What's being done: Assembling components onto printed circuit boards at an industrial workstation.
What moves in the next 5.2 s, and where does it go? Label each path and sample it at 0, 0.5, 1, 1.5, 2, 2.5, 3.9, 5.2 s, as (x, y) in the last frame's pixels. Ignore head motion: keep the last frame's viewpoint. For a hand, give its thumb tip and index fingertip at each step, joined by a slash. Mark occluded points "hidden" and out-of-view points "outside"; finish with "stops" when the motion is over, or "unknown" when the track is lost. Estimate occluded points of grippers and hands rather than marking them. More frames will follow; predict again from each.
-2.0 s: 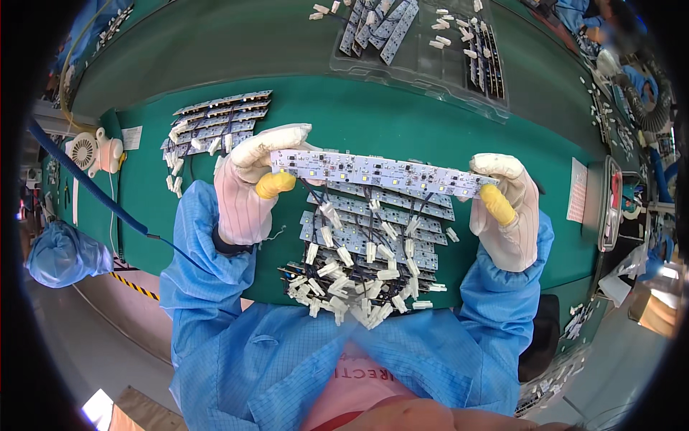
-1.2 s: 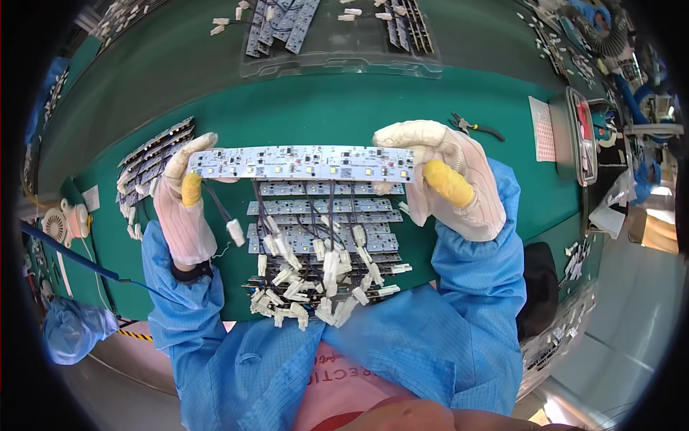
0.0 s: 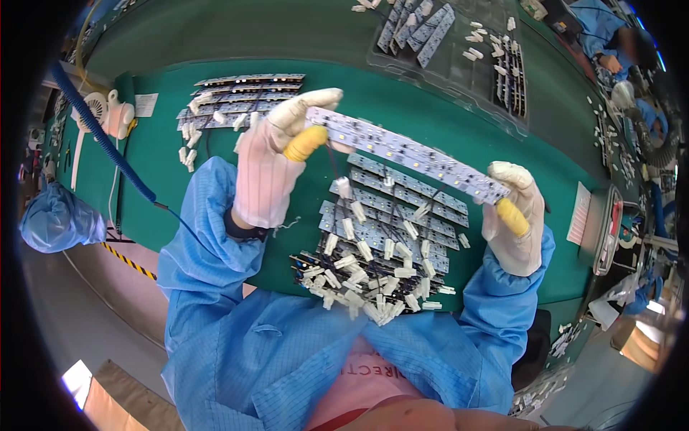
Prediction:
LED circuit board with wires: (407, 153) (408, 162) (411, 163) (418, 164) (410, 160) (413, 156) (259, 68) (259, 68)
left hand: (328, 133)/(331, 95) (332, 169)/(347, 116) (313, 116)/(321, 93) (323, 167)/(341, 132) (303, 122)/(327, 107) (311, 119)/(337, 112) (361, 185)/(363, 139) (331, 163)/(332, 119)
right hand: (507, 207)/(493, 167) (516, 202)/(494, 158) (512, 228)/(480, 172) (506, 190)/(483, 158) (512, 196)/(479, 187) (505, 193)/(478, 169) (481, 222)/(481, 187) (503, 202)/(499, 180)

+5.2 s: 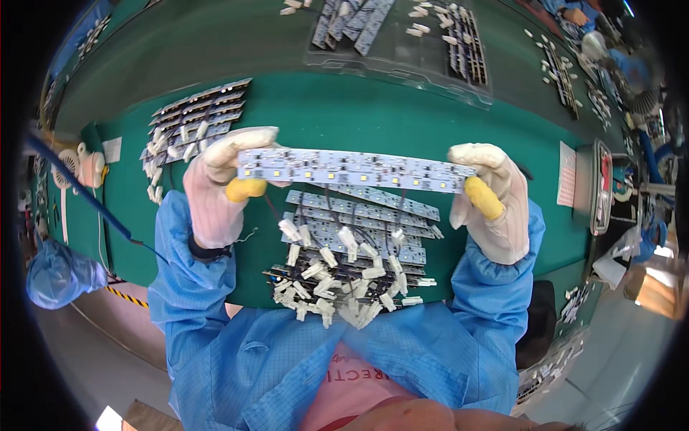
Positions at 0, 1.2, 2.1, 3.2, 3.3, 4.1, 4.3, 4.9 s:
LED circuit board with wires: (355, 170) (361, 168) (355, 154) (357, 158) (354, 159) (199, 88) (195, 86) hidden
left hand: (269, 177)/(267, 132) (288, 200)/(284, 151) (272, 146)/(273, 109) (248, 135)/(271, 122) (238, 135)/(271, 129) (151, 104)/(154, 98) (147, 99)/(145, 82) (194, 155)/(164, 97)
right hand: (464, 181)/(457, 157) (474, 162)/(453, 143) (468, 194)/(445, 155) (487, 189)/(438, 170) (483, 186)/(439, 169) (440, 193)/(421, 144) (443, 183)/(417, 142) (436, 178)/(414, 148)

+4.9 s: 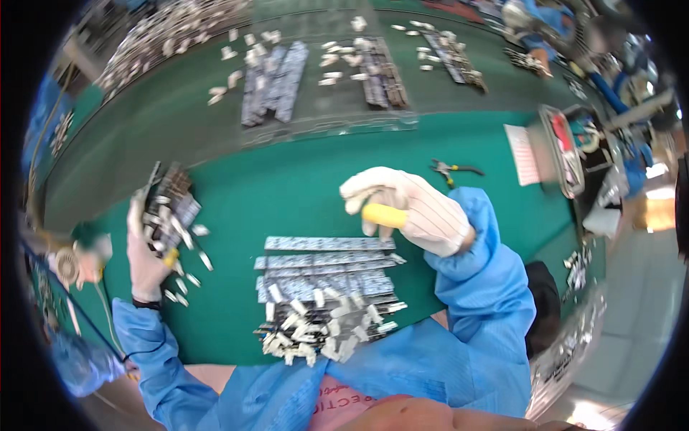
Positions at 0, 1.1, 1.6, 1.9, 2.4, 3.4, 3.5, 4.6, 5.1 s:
small stack of LED circuit boards: (170, 210) (113, 165) stops
large pile of LED circuit boards: (326, 293) (332, 288) (331, 297) (329, 290) (329, 276) stops
small stack of LED circuit boards: (452, 57) (380, 76) (313, 196) (310, 195) (317, 185) stops
left hand: (175, 239)/(140, 192) (309, 361)/(349, 293) (300, 383)/(338, 339) (311, 334)/(338, 318) (303, 354)/(328, 303) (257, 250)/(259, 214) (259, 252)/(260, 215) (247, 251)/(239, 215) (232, 237)/(226, 206)
right hand: (367, 217)/(349, 194) (428, 118)/(415, 94) (367, 235)/(353, 204) (360, 232)/(354, 201) (393, 186)/(359, 141) (378, 182)/(375, 163) (380, 179)/(377, 168) (402, 190)/(391, 169) (400, 207)/(388, 182)

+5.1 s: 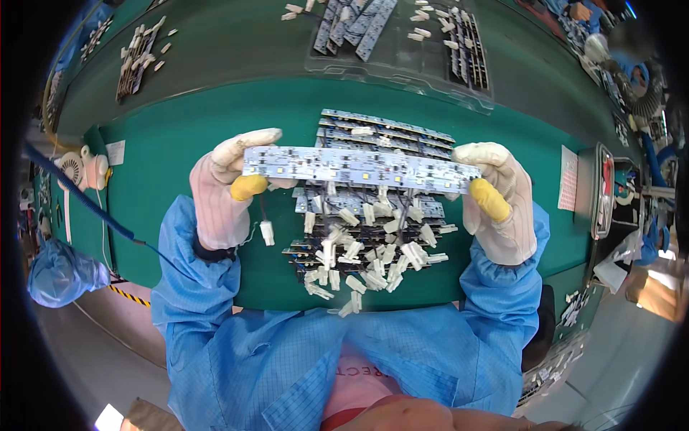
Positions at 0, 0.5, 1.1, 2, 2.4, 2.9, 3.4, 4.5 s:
LED circuit board with wires: (361, 169) (357, 164) (354, 179) (353, 187) (352, 184) (347, 189) (357, 177) (374, 177)
yellow and black cutting pliers: hidden hidden (484, 181) (393, 173) (393, 164) (340, 169) (509, 145) hidden
left hand: (273, 169)/(273, 132) (249, 151)/(266, 134) (260, 168)/(274, 145) (289, 185)/(292, 151) (294, 184)/(298, 152) (309, 199)/(300, 164) (285, 176)/(289, 147) (300, 213)/(298, 161)
right hand: (479, 188)/(461, 155) (488, 203)/(469, 143) (477, 200)/(497, 167) (399, 196)/(419, 148) (387, 191)/(406, 150) (347, 195)/(360, 145) (510, 163)/(518, 146) (476, 166)/(472, 143)

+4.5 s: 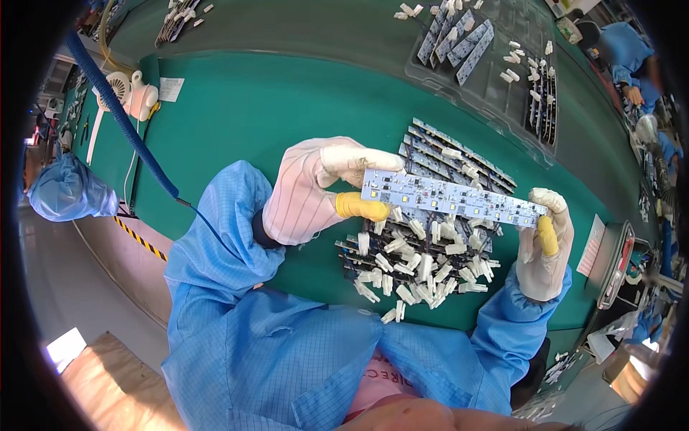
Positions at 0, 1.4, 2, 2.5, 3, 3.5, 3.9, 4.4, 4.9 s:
LED circuit board with wires: (454, 199) (438, 196) (441, 187) (436, 187) (435, 181) (436, 181) (438, 178) (435, 183) (443, 172)
left hand: (378, 213)/(393, 162) (350, 164)/(357, 124) (347, 143)/(349, 111) (368, 184)/(375, 136) (363, 182)/(370, 125) (358, 127)/(364, 102) (358, 173)/(373, 136) (343, 122)/(359, 117) (347, 123)/(385, 130)
right hand: (536, 216)/(536, 194) (529, 244)/(526, 209) (533, 239)/(523, 201) (527, 216)/(519, 192) (522, 221)/(519, 195) (523, 249)/(511, 203) (536, 211)/(513, 181) (526, 228)/(504, 218) (539, 234)/(514, 200)

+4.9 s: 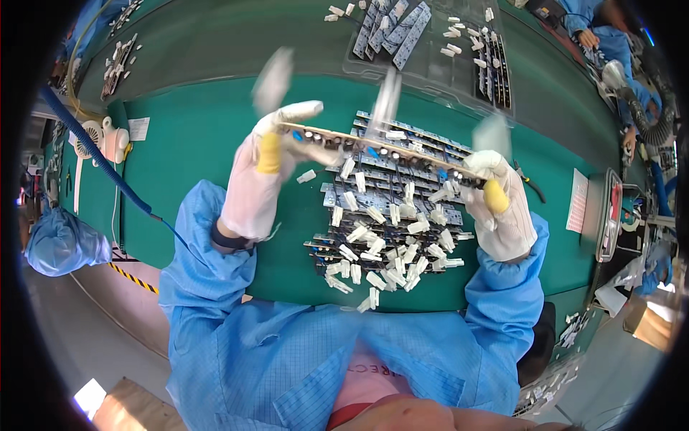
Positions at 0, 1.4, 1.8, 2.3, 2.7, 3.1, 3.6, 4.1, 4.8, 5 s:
LED circuit board with wires: (382, 152) (235, 141) (223, 140) stops
LED circuit board with wires: hidden (434, 119) (390, 129) (391, 177) (395, 170) (402, 176) (390, 171) stops
left hand: (274, 125)/(317, 125) (185, 132)/(190, 123) (263, 103)/(340, 124) (321, 157)/(341, 152) (335, 198)/(330, 138) (341, 208)/(338, 157) (318, 191)/(319, 143) (304, 168)/(308, 132) (293, 164)/(299, 122) (292, 135)/(298, 112)
right hand: (498, 192)/(467, 165) (505, 132)/(499, 133) (482, 179)/(488, 174) (472, 170)/(484, 137) (496, 166)/(482, 150) (503, 171)/(485, 150) (500, 184)/(485, 162) (496, 195)/(479, 169) (491, 205)/(479, 176) (506, 212)/(473, 172)

